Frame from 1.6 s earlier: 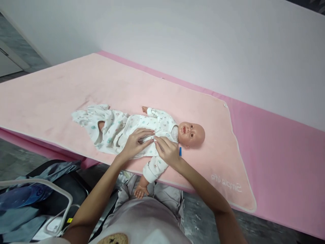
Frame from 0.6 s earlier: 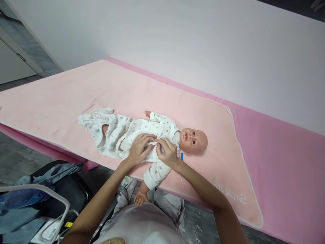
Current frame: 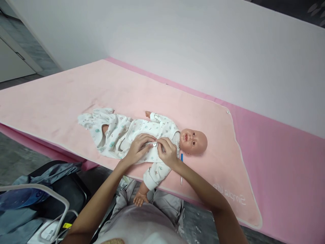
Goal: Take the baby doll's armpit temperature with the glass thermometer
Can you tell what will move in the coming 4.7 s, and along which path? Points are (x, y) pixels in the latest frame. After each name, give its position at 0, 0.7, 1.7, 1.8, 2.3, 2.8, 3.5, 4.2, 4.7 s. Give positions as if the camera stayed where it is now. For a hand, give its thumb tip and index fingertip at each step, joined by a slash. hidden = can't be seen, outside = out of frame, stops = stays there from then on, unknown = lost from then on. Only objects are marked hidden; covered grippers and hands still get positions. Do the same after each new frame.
glass thermometer with blue end: (182, 167) (182, 167) (182, 167) (182, 167) (182, 167) (182, 167) (182, 167) (181, 173) (200, 191)
left hand: (154, 144)/(155, 144) (152, 144)/(157, 142) (141, 146)/(143, 142) (141, 146)/(142, 142) (137, 144)/(141, 144) (139, 145)/(142, 144) (140, 145)/(143, 142) (134, 144)/(138, 140) (133, 145)/(139, 143)
right hand: (160, 144)/(155, 141) (156, 145)/(153, 142) (144, 143)/(146, 144) (144, 143)/(145, 143) (145, 143)/(143, 143) (147, 142)/(144, 143) (148, 141)/(146, 142) (179, 177)/(181, 175) (205, 178)/(207, 173)

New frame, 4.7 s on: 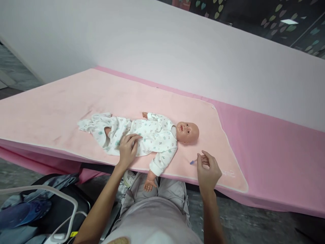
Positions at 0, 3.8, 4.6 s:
glass thermometer with blue end: (197, 161) (181, 162) hidden
right hand: (200, 155)/(201, 152) (180, 163)/(180, 163) (182, 159)/(180, 157)

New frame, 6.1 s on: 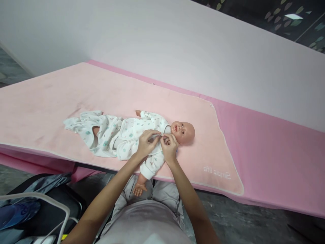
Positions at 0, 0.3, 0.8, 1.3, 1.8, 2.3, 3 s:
left hand: (159, 136)/(161, 135) (158, 137)/(161, 134) (160, 136)/(159, 136) (155, 138)/(155, 136) (145, 137)/(148, 137) (148, 137)/(149, 137) (146, 140)/(148, 140)

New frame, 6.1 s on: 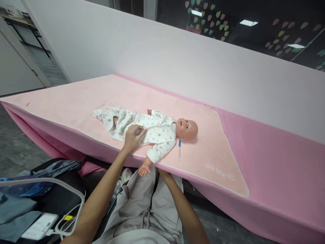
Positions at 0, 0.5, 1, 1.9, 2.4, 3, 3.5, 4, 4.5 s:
white patterned baby onesie: (144, 127) (141, 124) (142, 124) (137, 124) (135, 124) (138, 125) (138, 128) (142, 129) (142, 129)
left hand: (145, 130)/(143, 131) (145, 130)/(143, 132) (140, 118)/(141, 118) (162, 118)/(164, 116) (162, 115)/(162, 111) (157, 102)/(158, 102) (162, 113)/(158, 117) stops

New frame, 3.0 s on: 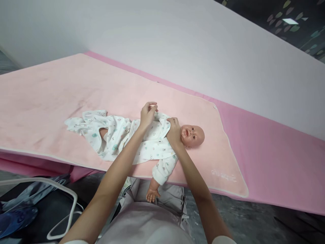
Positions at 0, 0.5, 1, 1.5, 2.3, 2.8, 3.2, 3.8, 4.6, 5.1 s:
left hand: (157, 107)/(158, 105) (163, 116)/(157, 120) stops
right hand: (170, 127)/(165, 121) (170, 134)/(165, 134) (190, 132)/(186, 127) (197, 124)/(192, 125) (206, 123)/(202, 121) (197, 128)/(194, 125) (198, 128)/(195, 125) (199, 129)/(195, 125) (200, 128)/(196, 125) (201, 126)/(195, 127)

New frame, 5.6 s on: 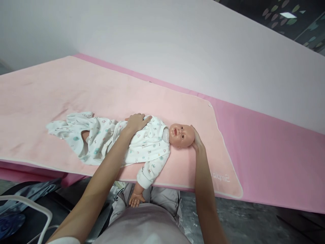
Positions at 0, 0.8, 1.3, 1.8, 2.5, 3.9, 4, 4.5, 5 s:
left hand: (151, 117)/(145, 121) (151, 117)/(145, 120) (151, 117)/(145, 120) (151, 117)/(145, 120) (151, 117)/(145, 121) (151, 117)/(145, 120) (150, 117)/(145, 120) (165, 139)/(164, 133) (150, 121)/(153, 118)
right hand: (191, 124)/(178, 129) (191, 124)/(178, 129) (193, 123)/(185, 124) (196, 122)/(189, 123) (190, 124)/(185, 125) (189, 126)/(182, 128) (189, 126)/(182, 128) (189, 123)/(185, 126) (152, 126)/(154, 128)

